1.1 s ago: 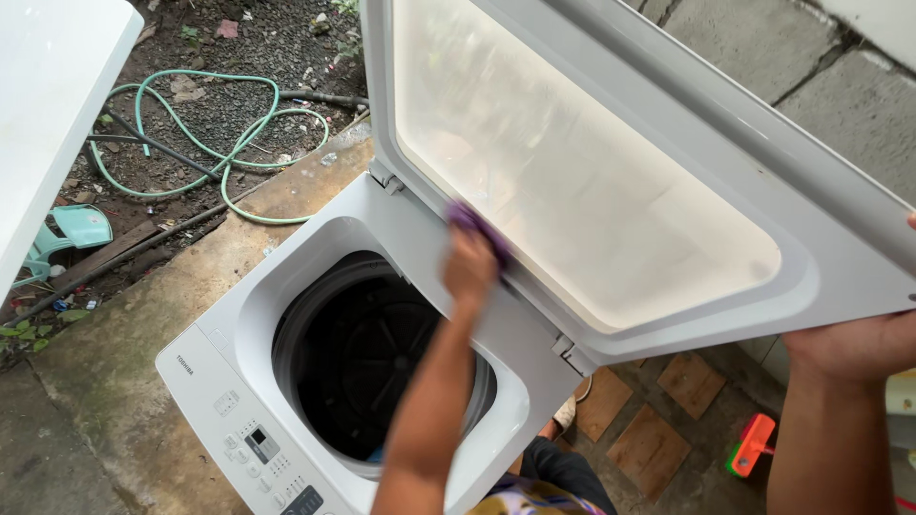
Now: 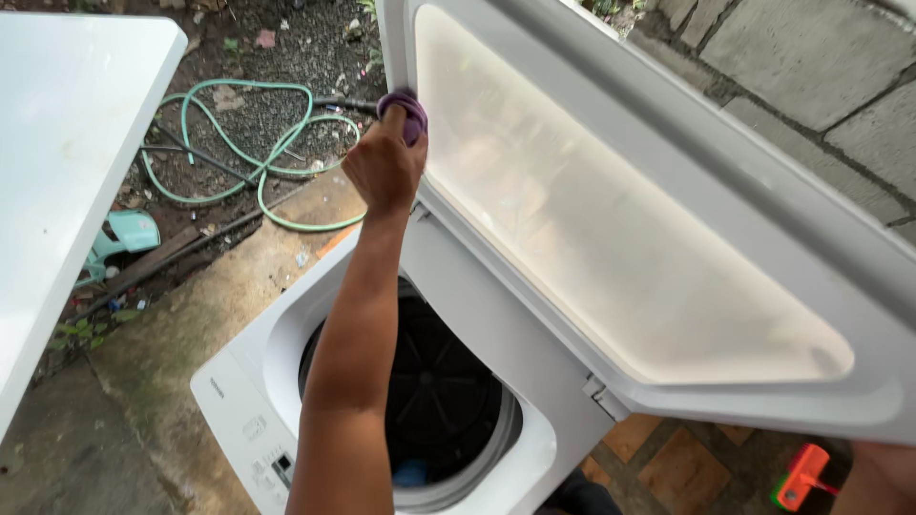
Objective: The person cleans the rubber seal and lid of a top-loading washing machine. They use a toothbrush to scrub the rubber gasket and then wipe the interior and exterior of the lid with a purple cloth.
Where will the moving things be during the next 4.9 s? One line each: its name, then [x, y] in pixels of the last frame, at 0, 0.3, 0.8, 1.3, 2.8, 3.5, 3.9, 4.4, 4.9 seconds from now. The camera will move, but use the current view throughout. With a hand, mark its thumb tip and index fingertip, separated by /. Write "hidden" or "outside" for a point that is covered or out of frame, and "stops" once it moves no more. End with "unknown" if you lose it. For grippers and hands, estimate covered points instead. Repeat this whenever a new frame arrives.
purple cloth: [405, 114] [436, 216] [585, 368] [711, 333] [604, 235] [673, 244] [667, 398] [793, 354] [697, 403]
white washing machine lid: [615, 229] [617, 228] [631, 254] [638, 252] [653, 257] [632, 247] [632, 251] [620, 247] [627, 217]
left hand: [416, 125]/[399, 122] [435, 188]/[420, 191] [585, 340]/[570, 342] [705, 350]/[685, 342] [616, 270]/[595, 250] [693, 312]/[705, 278] [668, 422]/[671, 414] [774, 360]/[792, 331] [719, 431]/[720, 406]
right hand: outside/[899, 344] outside/[914, 344] outside outside outside outside outside outside outside

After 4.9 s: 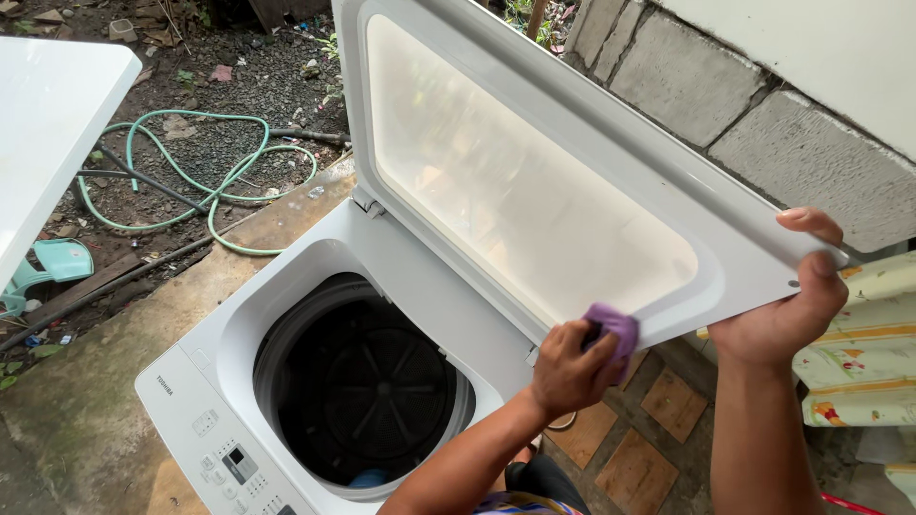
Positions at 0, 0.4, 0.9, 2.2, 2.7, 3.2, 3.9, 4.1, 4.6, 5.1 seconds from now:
purple cloth: [613, 335] [610, 166] [647, 167] [550, 137] [865, 454] [407, 56] [699, 347] [575, 321] [496, 331] [484, 363]
white washing machine lid: [544, 179] [531, 179] [525, 185] [527, 196] [515, 185] [530, 193] [523, 180] [535, 169] [541, 184] [553, 187]
left hand: [631, 356]/[629, 332] [620, 182]/[605, 165] [642, 175]/[659, 141] [563, 136]/[566, 95] [775, 375]/[790, 350] [400, 40]/[394, 19] [688, 292]/[708, 294] [547, 260]/[593, 275] [492, 349]/[488, 297] [483, 357]/[470, 348]
right hand: [813, 265]/[780, 247] [813, 267]/[780, 248] [814, 255]/[779, 239] [806, 263]/[769, 213] [839, 262]/[758, 219] [838, 271]/[749, 216] [848, 266]/[765, 224] [837, 269]/[759, 252] [805, 297]/[860, 267] [516, 352]/[515, 338]

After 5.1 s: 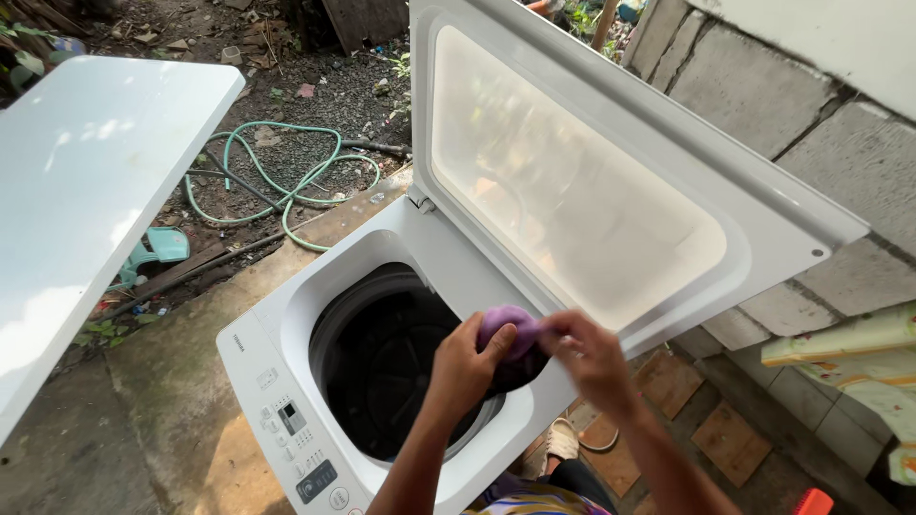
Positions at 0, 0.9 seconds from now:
purple cloth: [512, 343] [456, 438]
left hand: [512, 335]/[501, 329] [402, 505]/[413, 451]
right hand: [544, 336]/[545, 324] [495, 389]/[497, 395]

